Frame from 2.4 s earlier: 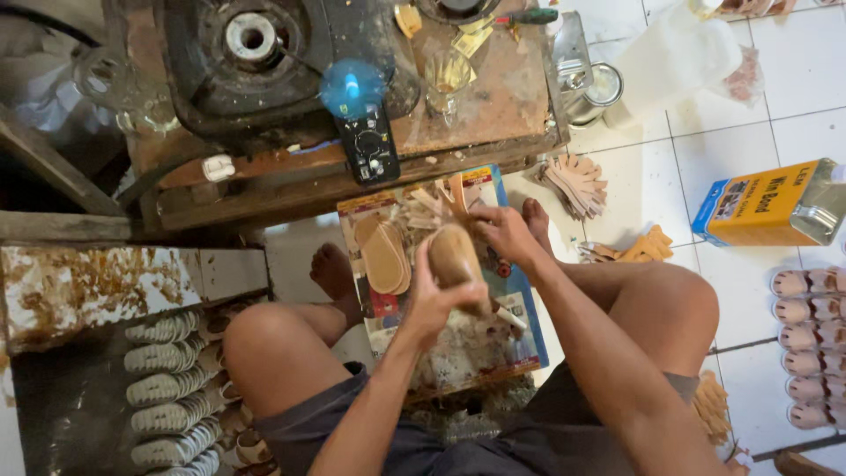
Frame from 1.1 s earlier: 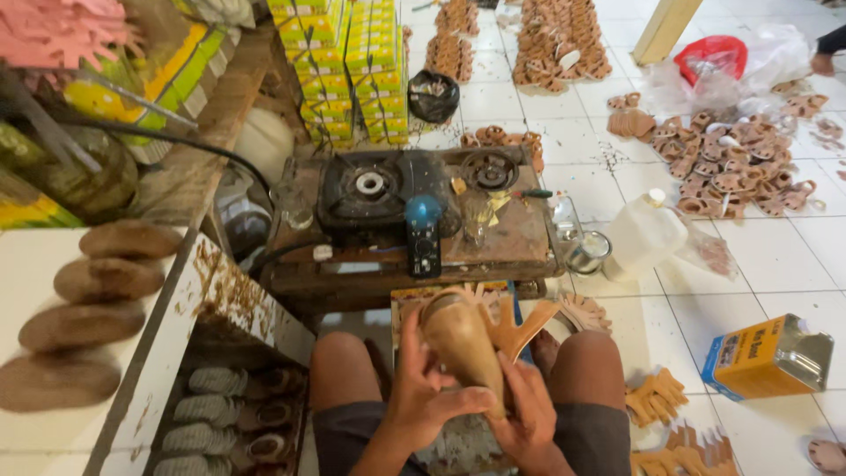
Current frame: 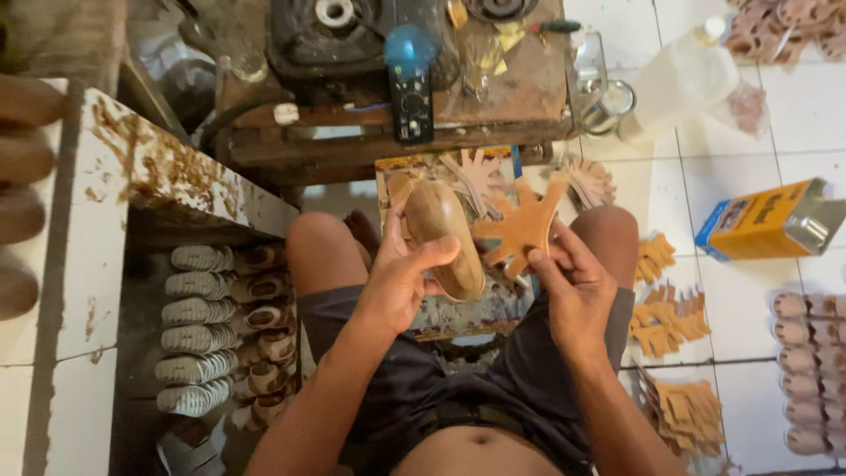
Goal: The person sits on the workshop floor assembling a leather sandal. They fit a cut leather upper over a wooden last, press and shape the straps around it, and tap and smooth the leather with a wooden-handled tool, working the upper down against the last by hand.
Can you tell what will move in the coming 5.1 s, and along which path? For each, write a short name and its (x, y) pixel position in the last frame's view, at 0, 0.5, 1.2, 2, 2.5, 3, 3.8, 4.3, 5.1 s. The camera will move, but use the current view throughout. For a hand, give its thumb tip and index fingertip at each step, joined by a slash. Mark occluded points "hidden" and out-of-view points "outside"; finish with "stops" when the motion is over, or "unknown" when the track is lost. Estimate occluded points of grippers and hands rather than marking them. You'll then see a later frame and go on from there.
wooden shoe last: (444, 241) (482, 347) (481, 405) (487, 470) outside outside outside outside outside
tan fan-shaped leather sandal upper: (525, 225) (484, 295) (482, 364) (483, 439) (488, 437) (486, 431) (483, 430) (484, 432) (439, 464)
left hand: (453, 250)/(426, 198) (493, 370)/(472, 268) (495, 438)/(484, 328) outside/(482, 396) (484, 452)/(477, 412) (481, 453)/(475, 413) (478, 452)/(475, 412) (480, 457)/(474, 413) outside/(420, 430)
right hand: (534, 255)/(548, 224) (486, 316)/(518, 261) (489, 376)/(484, 351) (487, 456)/(482, 413) (497, 459)/(489, 413) (493, 453)/(483, 415) (492, 451)/(482, 422) (493, 448)/(472, 413) (485, 469)/(479, 462)

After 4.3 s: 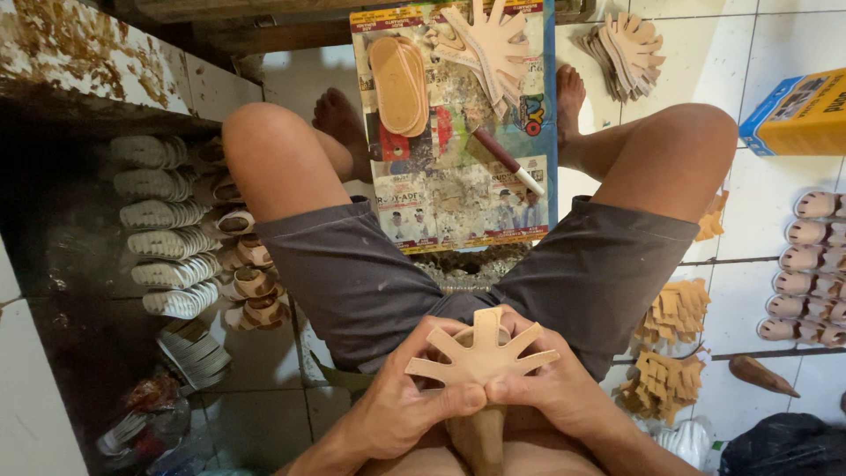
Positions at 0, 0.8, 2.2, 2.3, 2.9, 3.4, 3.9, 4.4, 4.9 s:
wooden shoe last: (477, 427) (450, 435) (442, 440) (448, 439) (487, 434) (517, 430) (487, 382) (488, 405) (516, 408)
tan fan-shaped leather sandal upper: (484, 365) (432, 388) (417, 426) (426, 437) (501, 373) (555, 384) (511, 321) (513, 351) (547, 365)
left hand: (478, 396)/(473, 342) (424, 415)/(412, 350) (407, 451)/(410, 365) (414, 454)/(422, 369) (491, 410)/(497, 341) (491, 387)/(488, 378) (451, 323)/(467, 317) (454, 345)/(463, 342) (486, 351)/(490, 362)
right hand: (493, 387)/(470, 338) (482, 395)/(475, 383) (453, 414)/(426, 392) (467, 420)/(407, 369) (505, 403)/(484, 349) (574, 410)/(542, 359) (525, 348)/(505, 296) (538, 366)/(507, 316) (575, 382)/(530, 327)

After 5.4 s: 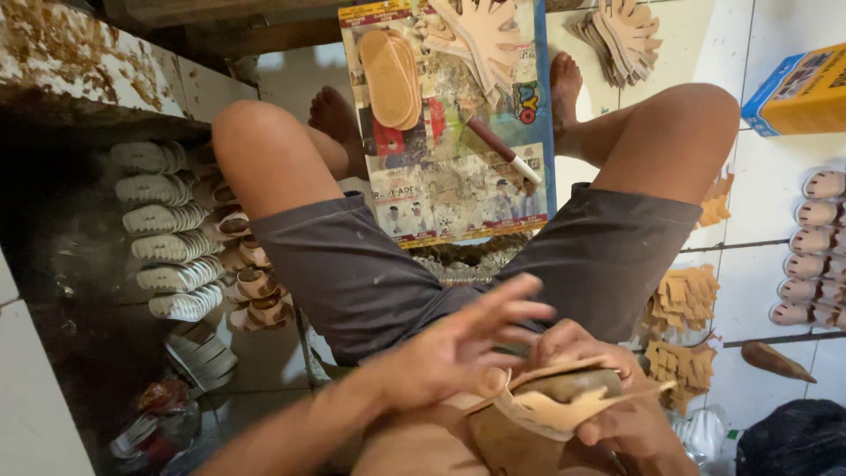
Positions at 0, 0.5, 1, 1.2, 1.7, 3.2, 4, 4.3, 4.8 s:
wooden shoe last: (531, 426) (485, 406) (483, 413) (482, 421) (487, 430) (486, 465) (456, 420) (453, 425) (469, 439)
tan fan-shaped leather sandal upper: (560, 409) (495, 354) (500, 371) (501, 381) (505, 391) (514, 470) (446, 384) (444, 390) (469, 430)
left hand: (500, 387)/(535, 302) (477, 380)/(473, 292) (487, 382)/(484, 335) (492, 393)/(487, 343) (495, 408)/(491, 351) outside/(491, 438) (423, 390)/(424, 338) (415, 396)/(418, 344) (446, 447)/(454, 376)
right hand: (587, 436)/(549, 373) (503, 391)/(501, 289) (522, 330)/(533, 320) (512, 326)/(522, 327) (501, 334)/(505, 343) outside/(527, 439) (486, 357)/(473, 341) (481, 352)/(473, 354) (503, 387)/(384, 313)

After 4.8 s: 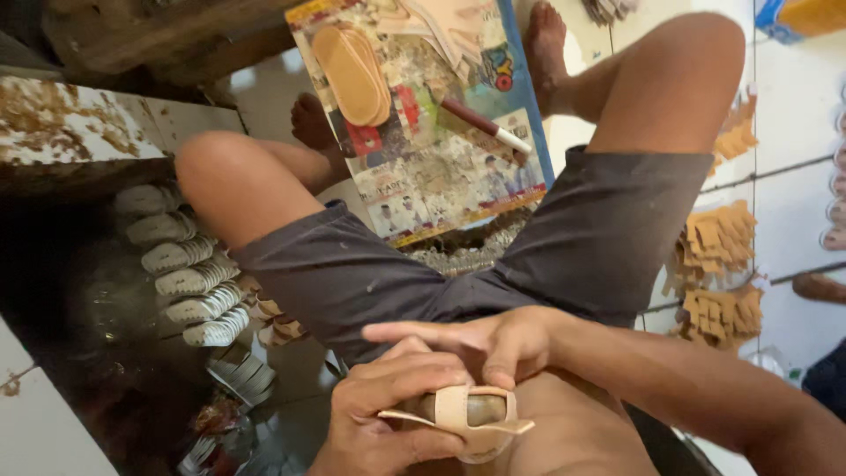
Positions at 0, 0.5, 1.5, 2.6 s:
wooden shoe last: (476, 436) (478, 419) (480, 428) (504, 416)
tan fan-shaped leather sandal upper: (472, 428) (471, 380) (482, 402) (508, 379)
left hand: (454, 447)/(452, 374) (459, 392)/(459, 336) (471, 424)/(465, 353) (459, 364)/(470, 366)
right hand: (494, 384)/(373, 320) (510, 333)/(509, 332) (509, 347)/(509, 357) (541, 382)/(517, 290)

